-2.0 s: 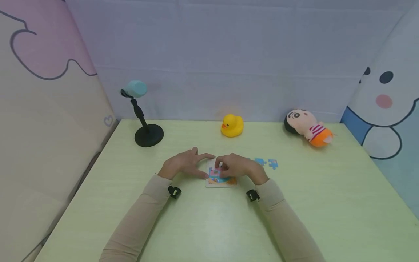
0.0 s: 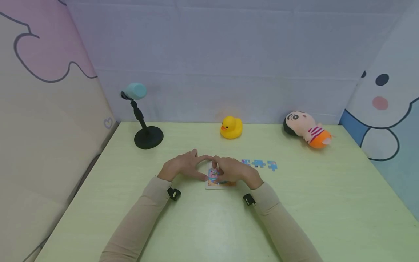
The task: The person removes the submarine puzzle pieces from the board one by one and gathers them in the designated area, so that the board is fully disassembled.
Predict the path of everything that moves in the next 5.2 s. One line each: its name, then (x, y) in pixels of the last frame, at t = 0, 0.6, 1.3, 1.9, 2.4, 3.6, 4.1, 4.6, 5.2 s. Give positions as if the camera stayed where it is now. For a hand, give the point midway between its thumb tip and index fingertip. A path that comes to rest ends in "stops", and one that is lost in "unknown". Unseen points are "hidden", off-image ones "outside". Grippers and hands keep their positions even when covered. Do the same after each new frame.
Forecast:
pink and blue puzzle piece (submarine tail): (213, 173) (213, 173) (214, 173) (222, 172) (236, 170) (249, 172) stops
right hand: (214, 175) (214, 170) (215, 170) (224, 170) (239, 168) (251, 170) stops

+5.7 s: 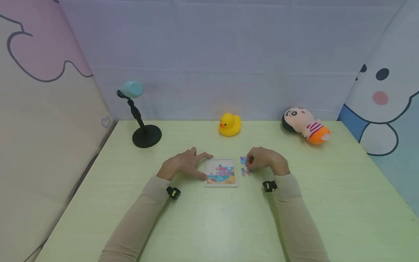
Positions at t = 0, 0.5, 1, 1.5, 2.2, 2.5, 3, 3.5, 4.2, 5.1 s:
right hand: (249, 169) (249, 164) (245, 160) (236, 161) (223, 167) (220, 170) (221, 171) (221, 171) (221, 170) (220, 166)

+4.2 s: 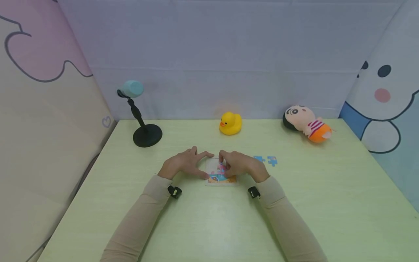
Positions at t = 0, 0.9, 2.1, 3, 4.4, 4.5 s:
pink puzzle piece (submarine body): (222, 169) (223, 168) (238, 166) (248, 164) (259, 169) (259, 169)
right hand: (222, 169) (221, 165) (236, 160) (246, 162) (258, 166) (258, 166)

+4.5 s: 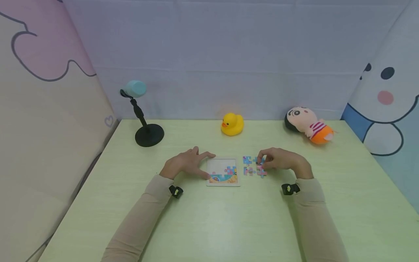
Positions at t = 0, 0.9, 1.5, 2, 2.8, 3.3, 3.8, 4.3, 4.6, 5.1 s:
right hand: (259, 167) (260, 167) (258, 165) (251, 162) (238, 164) (232, 168) stops

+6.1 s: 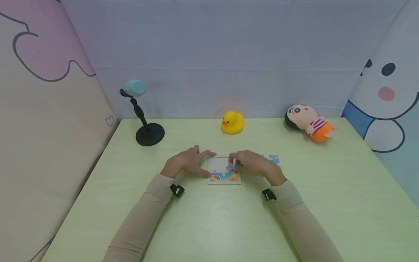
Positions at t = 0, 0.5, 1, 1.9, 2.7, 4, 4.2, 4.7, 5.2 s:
blue and pink puzzle piece (submarine nose): (232, 168) (239, 165) (251, 163) (270, 166) (276, 170) stops
right hand: (232, 166) (239, 163) (250, 161) (269, 165) (274, 169) (275, 165) (273, 162) (261, 160) (246, 163)

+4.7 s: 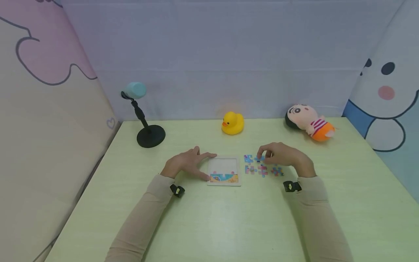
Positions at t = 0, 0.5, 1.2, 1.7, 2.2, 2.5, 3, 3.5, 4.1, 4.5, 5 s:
orange and blue corner puzzle piece: (215, 178) (215, 178) (215, 178) (215, 178) (215, 178) (215, 178) (215, 178) (215, 177) (217, 178) (223, 177) (232, 175)
right hand: (261, 161) (247, 163) (230, 171) (222, 176) (217, 178) (215, 179) (215, 178) (215, 175) (218, 173) (223, 173) (233, 171)

